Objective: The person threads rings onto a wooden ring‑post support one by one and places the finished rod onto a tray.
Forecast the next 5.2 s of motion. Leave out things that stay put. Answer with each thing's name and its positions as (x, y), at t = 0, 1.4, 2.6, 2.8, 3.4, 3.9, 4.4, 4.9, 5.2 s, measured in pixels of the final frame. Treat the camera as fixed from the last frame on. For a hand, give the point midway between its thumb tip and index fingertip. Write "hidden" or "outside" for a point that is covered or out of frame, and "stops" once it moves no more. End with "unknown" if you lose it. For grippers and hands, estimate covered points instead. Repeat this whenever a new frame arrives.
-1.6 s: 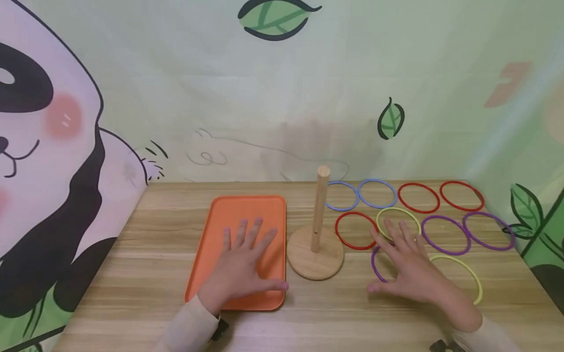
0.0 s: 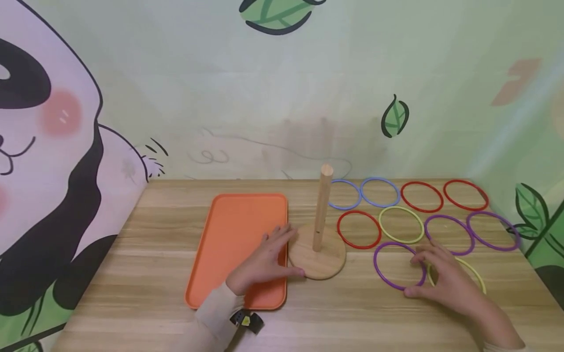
purple plastic ring: (399, 266) (394, 264) (393, 260) (392, 257) (386, 244) (381, 231) (376, 218) (379, 212) (380, 207)
right hand: (395, 271) (394, 278) (393, 275) (393, 271) (390, 261) (386, 250) (385, 240) (386, 234) (388, 230)

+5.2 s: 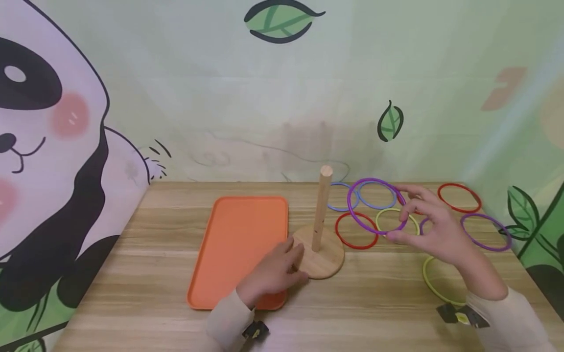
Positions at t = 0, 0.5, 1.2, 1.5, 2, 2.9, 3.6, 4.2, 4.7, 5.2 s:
purple plastic ring: (377, 206) (375, 190) (372, 173) (363, 170) (350, 173) (335, 201) (330, 214) (325, 226) (323, 232) (321, 237)
left hand: (300, 256) (295, 243) stops
right hand: (385, 229) (385, 213) (383, 197) (376, 193) (363, 196) (348, 219) (341, 230) (336, 240) (332, 245) (330, 249)

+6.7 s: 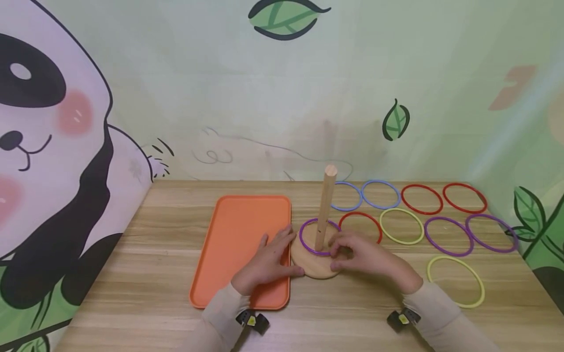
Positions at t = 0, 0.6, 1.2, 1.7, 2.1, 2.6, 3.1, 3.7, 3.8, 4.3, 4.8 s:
purple plastic ring: (322, 238) (319, 250) stops
red plastic ring: (360, 231) (360, 231) (360, 231) (360, 231) (360, 231) (359, 230) (359, 231) (359, 228) (359, 227) (358, 221) (359, 216)
right hand: (325, 256) (321, 262) (338, 238) (352, 234) (355, 237) (358, 241) (359, 243) (358, 239) (358, 238) (359, 234) (360, 231)

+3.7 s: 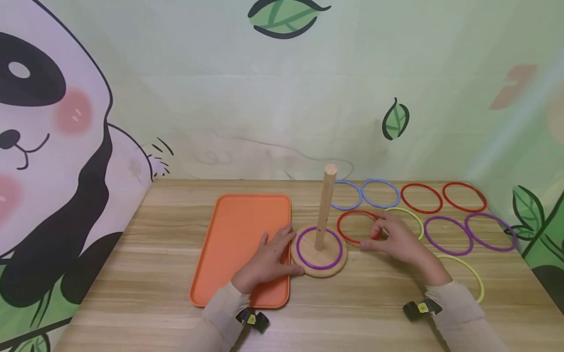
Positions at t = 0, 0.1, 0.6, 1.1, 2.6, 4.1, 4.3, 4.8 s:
red plastic ring: (359, 227) (359, 226) (358, 220) (359, 215) (364, 197) (368, 173) (370, 170) (370, 163)
right hand: (358, 238) (358, 237) (358, 233) (360, 230) (369, 211) (375, 192) (378, 188) (379, 184)

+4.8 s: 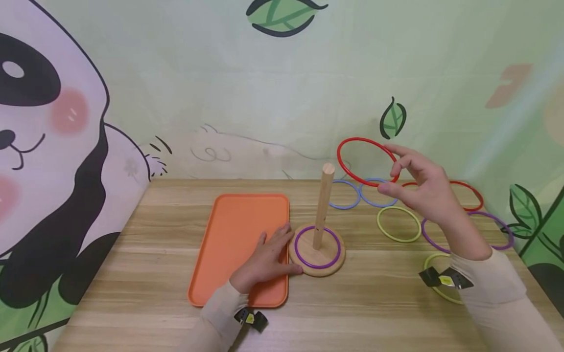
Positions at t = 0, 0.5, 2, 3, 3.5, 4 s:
red plastic ring: (368, 162) (356, 164) (329, 215) (322, 235) (320, 240) (318, 245)
right hand: (376, 183) (367, 187) (332, 231) (326, 246) (323, 248) (321, 250)

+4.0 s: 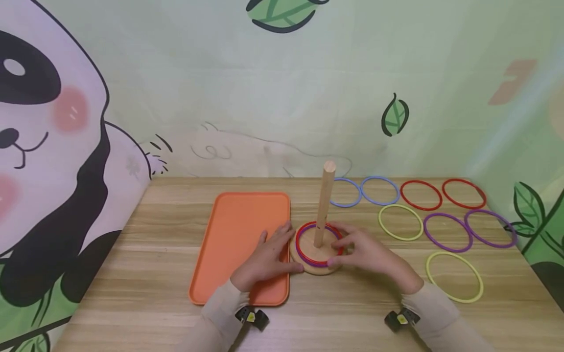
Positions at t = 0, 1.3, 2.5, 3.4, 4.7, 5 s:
blue plastic ring: (343, 193) (343, 193) (344, 207) (346, 201) (351, 192) (352, 189)
right hand: (322, 249) (337, 208) (337, 216) (341, 211) (348, 204) (348, 202)

